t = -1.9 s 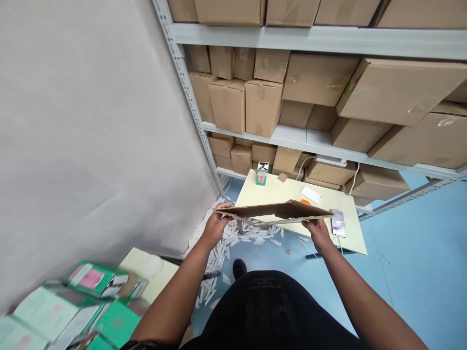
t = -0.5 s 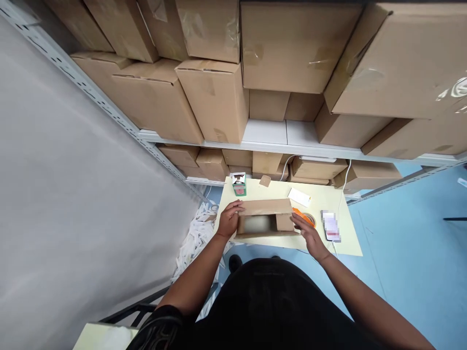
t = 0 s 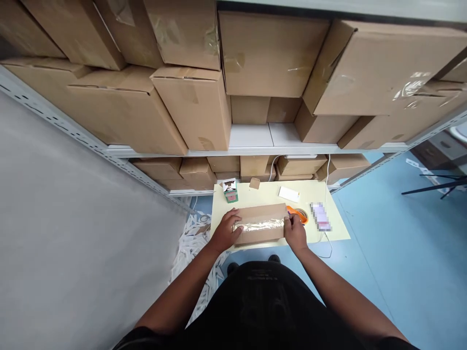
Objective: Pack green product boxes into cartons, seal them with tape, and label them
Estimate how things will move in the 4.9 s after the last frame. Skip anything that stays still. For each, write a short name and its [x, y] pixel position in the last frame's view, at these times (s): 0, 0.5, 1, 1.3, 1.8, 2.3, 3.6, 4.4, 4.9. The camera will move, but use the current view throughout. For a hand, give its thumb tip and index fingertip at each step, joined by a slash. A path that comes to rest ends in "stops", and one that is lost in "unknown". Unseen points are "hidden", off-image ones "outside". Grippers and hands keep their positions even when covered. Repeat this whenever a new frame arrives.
brown cardboard carton: [260, 225] [262, 224] [272, 226] [275, 226] [274, 229] [269, 230] [267, 223] [261, 223] [262, 221]
left hand: [241, 226]/[243, 221] [241, 223]/[241, 212] [249, 235]/[241, 214] [253, 243]/[251, 222] [252, 242]/[249, 222] [249, 229]/[242, 212] [249, 219]/[239, 205] [244, 222]/[235, 206] [244, 220]/[240, 204]
right hand: [287, 216]/[287, 219] [285, 216]/[284, 217] [305, 221]/[297, 214] [304, 230]/[302, 224] [302, 228]/[300, 220] [288, 213]/[288, 213] [296, 212]/[285, 217] unknown

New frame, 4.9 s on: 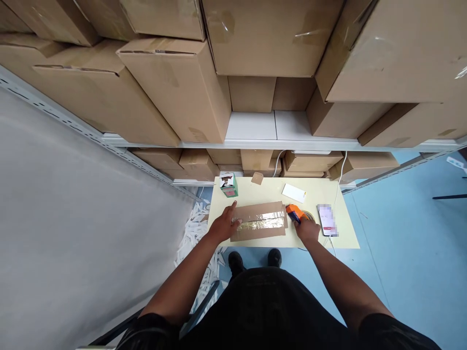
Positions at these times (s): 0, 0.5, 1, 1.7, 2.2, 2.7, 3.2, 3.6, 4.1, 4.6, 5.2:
brown cardboard carton: [258, 221] [254, 221] [254, 228] [252, 228] [256, 225] [260, 225] [272, 220] [271, 218] [266, 216] [267, 231] [273, 221]
orange and blue tape dispenser: [298, 215] [263, 221] [254, 222] [257, 223] [260, 220] [266, 219] [320, 214] [306, 224] [300, 211] [303, 216] [303, 216]
left hand: [239, 219]/[236, 201] [245, 220]/[249, 218] [243, 209]/[245, 214] [218, 218]/[221, 218] [234, 219]/[231, 210] [255, 230]/[248, 208] [254, 229]/[249, 207] [254, 228]/[248, 206] [241, 213]/[237, 208] [240, 241]/[237, 227] [245, 221]/[244, 217]
right hand: [296, 221]/[300, 222] [277, 219]/[282, 223] [263, 213]/[266, 217] [258, 215]/[271, 215] [262, 216]/[274, 217] [261, 216]/[274, 215] [313, 213]/[325, 216] [295, 214]/[307, 218] [299, 214]/[303, 219] [301, 221]/[287, 225] [291, 215]/[287, 217]

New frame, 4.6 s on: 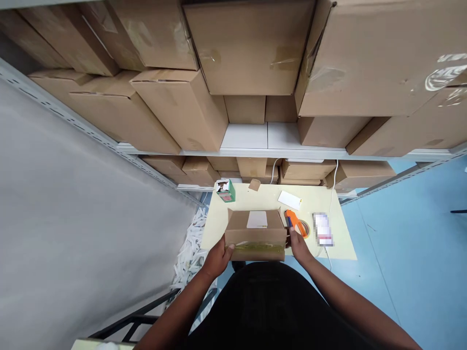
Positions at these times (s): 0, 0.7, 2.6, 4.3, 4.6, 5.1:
brown cardboard carton: [255, 235] [263, 226] [261, 244] outside outside outside
left hand: [232, 245]/[231, 231] [239, 226]/[239, 222] [240, 236]/[240, 234] unknown

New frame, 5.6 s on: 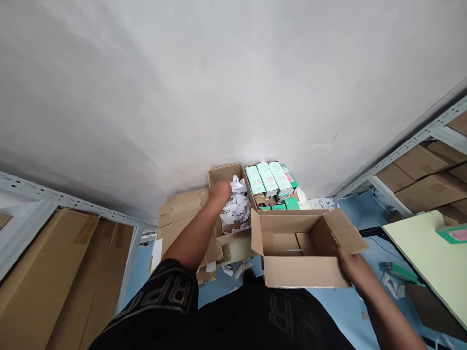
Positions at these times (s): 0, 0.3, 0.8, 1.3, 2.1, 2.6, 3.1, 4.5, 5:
brown cardboard carton: [303, 247] [311, 239] [381, 260] outside outside outside outside outside outside
green product box: [454, 233] [454, 233] [454, 233] [454, 233] [454, 233] [454, 217] outside [445, 270] [424, 268]
crumpled white packing paper: hidden [265, 188] [382, 255] [447, 265] outside outside outside outside [433, 251]
right hand: [334, 244]/[333, 242] [347, 242]/[340, 241] [428, 278]/[410, 274] outside outside outside unknown

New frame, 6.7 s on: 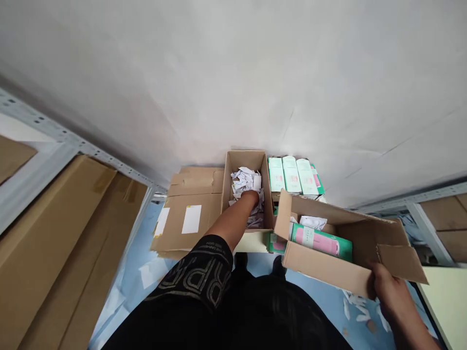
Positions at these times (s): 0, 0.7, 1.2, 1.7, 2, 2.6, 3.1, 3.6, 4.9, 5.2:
brown cardboard carton: hidden [324, 255] [410, 330] outside outside outside outside outside stops
green product box: hidden [311, 248] [369, 297] [448, 341] outside outside outside outside hidden hidden
crumpled white packing paper: hidden [283, 197] [384, 282] outside outside outside outside outside hidden hidden
left hand: [263, 206]/[261, 198] [278, 198]/[279, 195] [363, 275]/[370, 257] [455, 324]/[430, 313] outside/[458, 301] outside outside outside outside outside

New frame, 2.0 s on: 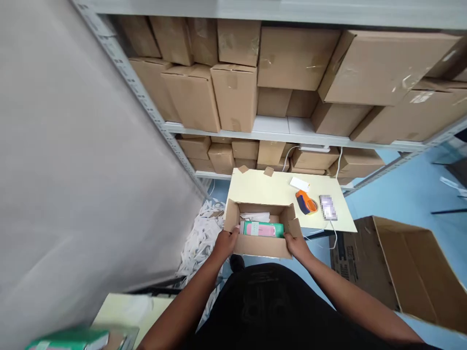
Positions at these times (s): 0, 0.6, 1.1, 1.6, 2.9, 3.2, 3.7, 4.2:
brown cardboard carton: [261, 229] [274, 198] [276, 191] [273, 196] [272, 192] [274, 191] [274, 190] [271, 194]
orange and blue tape dispenser: [306, 202] [306, 202] [306, 202] [306, 202] [306, 202] [306, 202] [308, 192] [271, 189]
green product box: [263, 229] [273, 203] [273, 201] [273, 201] hidden hidden hidden hidden
crumpled white packing paper: [255, 217] [268, 189] [272, 183] [272, 183] hidden hidden hidden hidden
left hand: [238, 227]/[239, 232] [258, 202]/[252, 190] [260, 185]/[259, 178] [257, 186]/[258, 185] [253, 189]/[255, 187] [257, 193]/[260, 194] [263, 190]/[265, 191] [258, 178]/[261, 186]
right hand: [287, 233]/[284, 231] [292, 203]/[293, 201] [291, 202]/[296, 187] [295, 213]/[287, 198] [292, 199]/[292, 197] [303, 210]/[304, 209] [310, 193]/[311, 201] [272, 185]/[282, 193]

